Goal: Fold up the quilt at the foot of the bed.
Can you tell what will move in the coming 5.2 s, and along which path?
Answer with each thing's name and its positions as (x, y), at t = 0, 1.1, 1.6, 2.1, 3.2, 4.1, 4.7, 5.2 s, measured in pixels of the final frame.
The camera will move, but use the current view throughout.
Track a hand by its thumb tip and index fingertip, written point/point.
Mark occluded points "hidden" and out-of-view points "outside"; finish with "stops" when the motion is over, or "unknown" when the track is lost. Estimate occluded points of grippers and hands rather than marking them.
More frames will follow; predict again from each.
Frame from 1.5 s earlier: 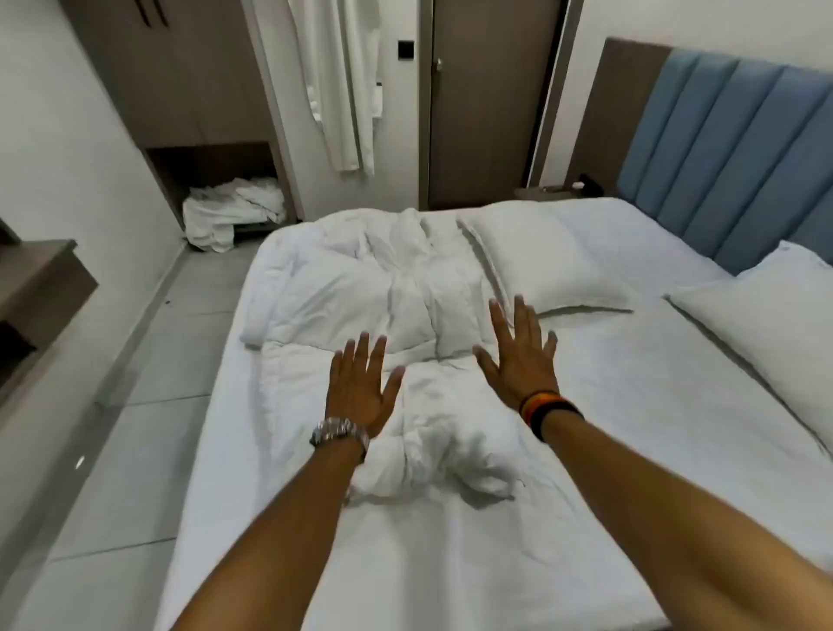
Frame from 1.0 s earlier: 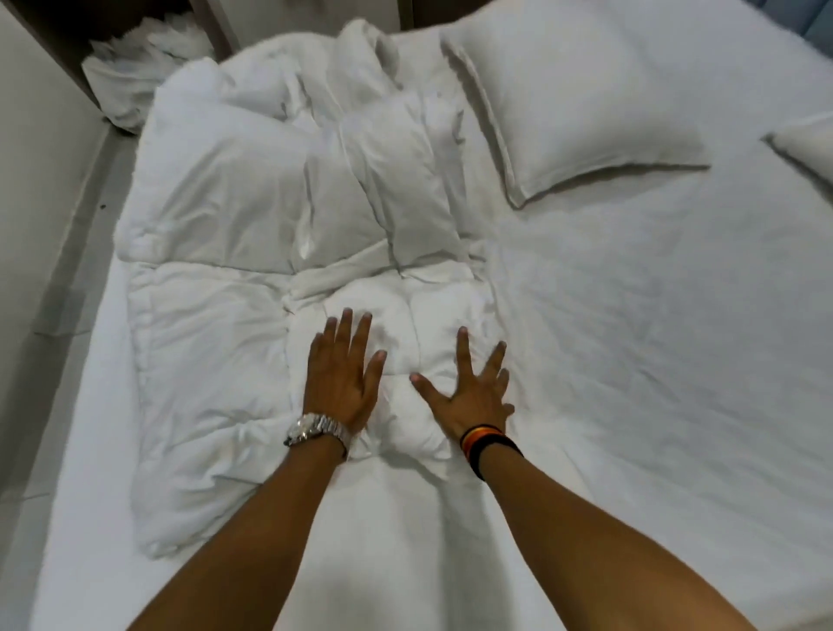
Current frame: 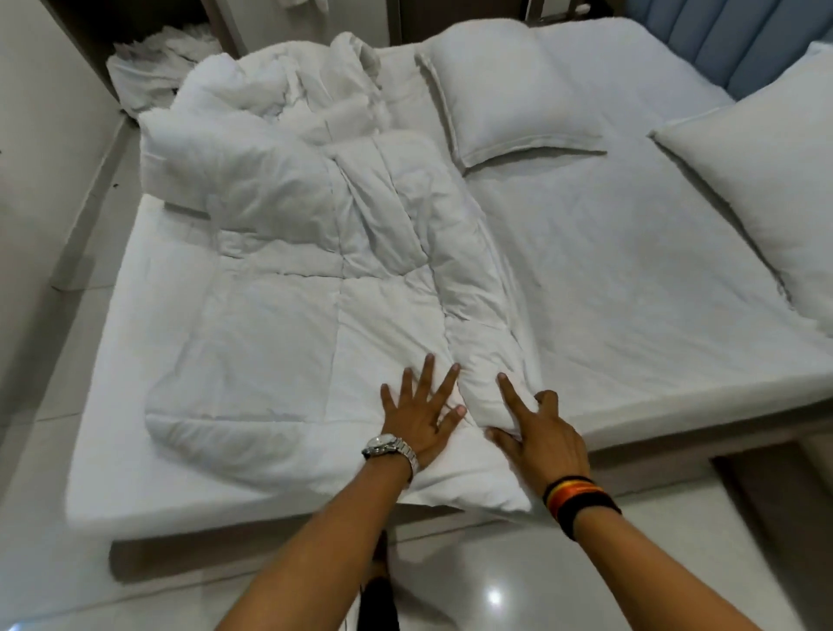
white quilt: (345, 267) (320, 290) (278, 288) (259, 252) (227, 222) (237, 194) (194, 148) (226, 125)
left hand: (461, 405)/(454, 364) (215, 456)/(173, 418) (168, 515)/(110, 513) (146, 402)/(101, 402) (121, 233)/(94, 229) (199, 178)/(187, 160) (148, 85)/(142, 78) (220, 77)/(221, 66)
right hand: (489, 426)/(506, 373) (292, 473)/(314, 414) (292, 514)/(311, 452) (225, 425)/(246, 377) (144, 272)/(174, 249) (185, 212)/(220, 200) (159, 139)/(194, 131) (209, 124)/(240, 123)

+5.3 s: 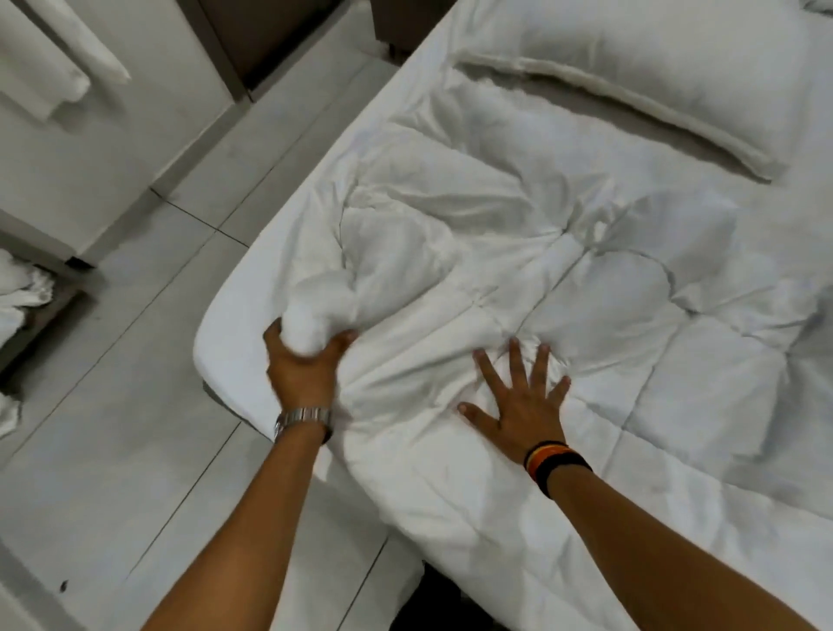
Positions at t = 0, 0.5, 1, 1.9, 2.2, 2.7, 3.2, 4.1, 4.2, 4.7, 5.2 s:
white quilt: (631, 384) (541, 357) (431, 283) (330, 232) (284, 188) (328, 180) (380, 138) (378, 212) (384, 233) (376, 240) (393, 229)
left hand: (358, 332)/(292, 315) (251, 280)/(220, 317) (279, 232)/(238, 211) (251, 142)/(278, 193) (254, 108)/(262, 104) (275, 100)/(278, 86) (361, 110)/(404, 80) (286, 190)/(327, 193) (276, 224)/(315, 233) (245, 244)/(284, 262) (372, 128)/(409, 98)
right hand: (464, 407)/(485, 355) (361, 304)/(395, 253) (321, 279)/(363, 245) (263, 189)/(304, 169) (253, 151)/(297, 137) (282, 143)/(323, 134) (328, 126)/(371, 136) (229, 248)/(237, 290) (218, 272)/(208, 328) (178, 279)/(170, 341) (298, 170)/(320, 203)

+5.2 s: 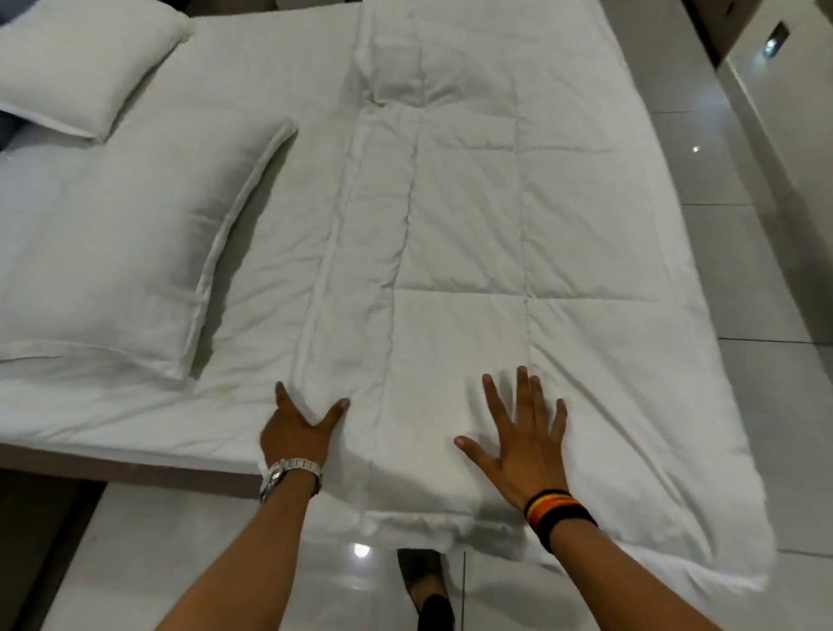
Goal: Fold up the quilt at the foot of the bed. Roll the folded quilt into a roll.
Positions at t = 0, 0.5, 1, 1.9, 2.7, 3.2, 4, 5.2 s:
white quilt: (514, 247) (475, 234) (486, 328) (472, 352) (466, 153) (475, 178) (501, 372) (472, 171)
left hand: (345, 400)/(274, 389) (301, 457)/(255, 441) (327, 533)/(276, 538) (336, 546)/(252, 578) (355, 276)/(298, 271) (382, 281)/(312, 303) (324, 584)/(214, 575) (395, 257)/(322, 279)
right hand: (461, 437)/(494, 377) (412, 499)/(439, 447) (585, 560)/(666, 577) (606, 558)/(699, 592) (592, 296)/(661, 292) (583, 299)/(668, 310) (654, 630)/outside (562, 253)/(639, 265)

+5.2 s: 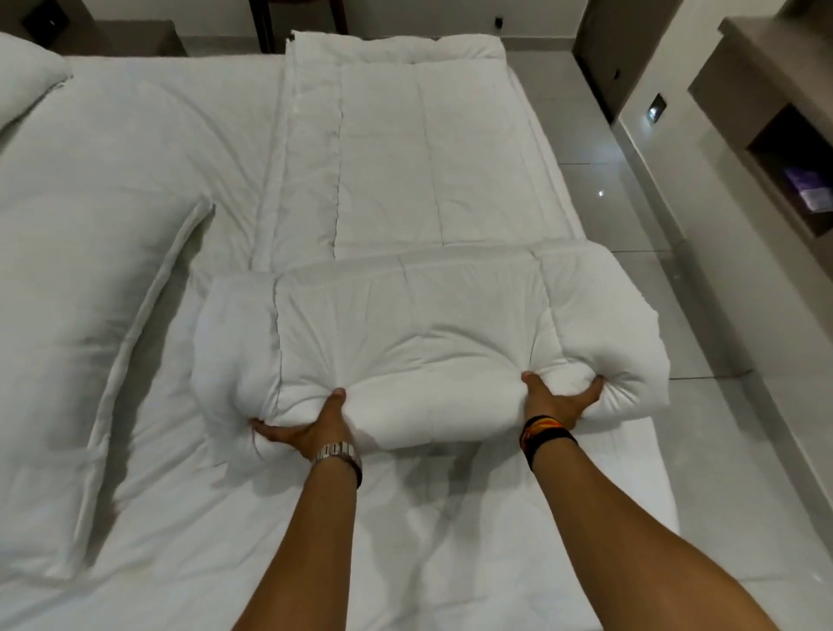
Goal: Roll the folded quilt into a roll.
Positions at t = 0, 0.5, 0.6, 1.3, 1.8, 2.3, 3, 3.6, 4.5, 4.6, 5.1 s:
white quilt: (423, 286) (447, 506) (467, 613) (437, 359) (420, 333) (433, 418) (482, 552) (435, 359) (420, 341) (424, 348) (468, 526)
left hand: (345, 387)/(258, 418) outside outside (329, 491)/(271, 454) (355, 398)/(262, 439) (330, 509)/(202, 542) (357, 608)/(287, 504) (363, 342)/(327, 320) (371, 365)/(286, 388) (364, 375)/(285, 388) (333, 533)/(214, 518)
right hand: (522, 370)/(595, 378) outside outside (532, 435)/(573, 413) (499, 388)/(584, 399) (532, 493)/(613, 486) (631, 500)/(686, 439) (482, 300)/(503, 277) (515, 349)/(611, 351) (520, 356)/(608, 349) (639, 491)/(746, 462)

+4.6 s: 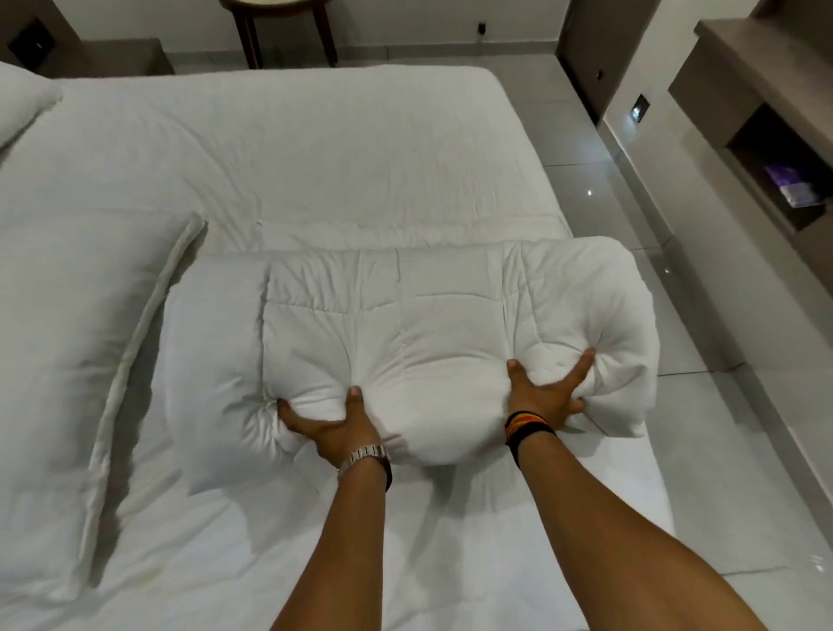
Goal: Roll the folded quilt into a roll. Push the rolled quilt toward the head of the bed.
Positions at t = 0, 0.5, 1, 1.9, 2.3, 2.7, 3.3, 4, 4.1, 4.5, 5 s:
white quilt: (414, 358) outside (454, 504) (457, 442) (466, 425) (497, 445) hidden hidden hidden outside outside
left hand: (358, 386)/(281, 402) (329, 541)/(215, 532) (390, 441)/(346, 395) (409, 486)/(337, 514) (466, 477)/(398, 544) (442, 476)/(367, 538) outside outside outside outside outside
right hand: (507, 361)/(591, 351) (617, 487)/(715, 455) (492, 435)/(516, 364) (426, 327)/(405, 294) (421, 342)/(400, 307) (423, 334)/(394, 294) (30, 265)/(56, 206) outside outside outside outside

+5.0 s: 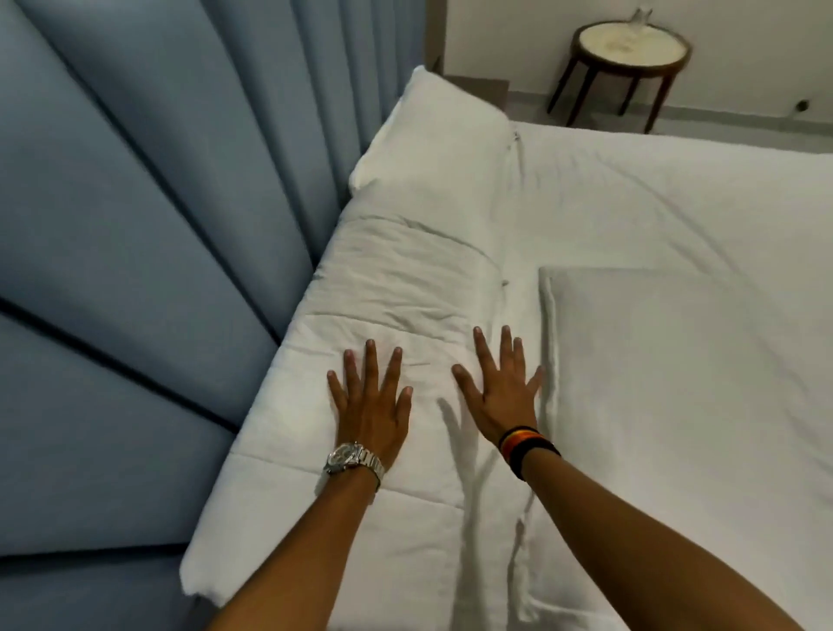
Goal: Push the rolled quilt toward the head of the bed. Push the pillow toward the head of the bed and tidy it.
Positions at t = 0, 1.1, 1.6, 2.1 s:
white quilt: (371, 403) (516, 459) stops
white pillow: (664, 442) outside (421, 465) (367, 409)
left hand: (404, 388)/(393, 351) (749, 353)/(674, 312) (322, 358)/(283, 328) (331, 364)/(314, 318)
right hand: (458, 366)/(478, 329) outside (472, 451)/(515, 395) (372, 381)/(412, 323)

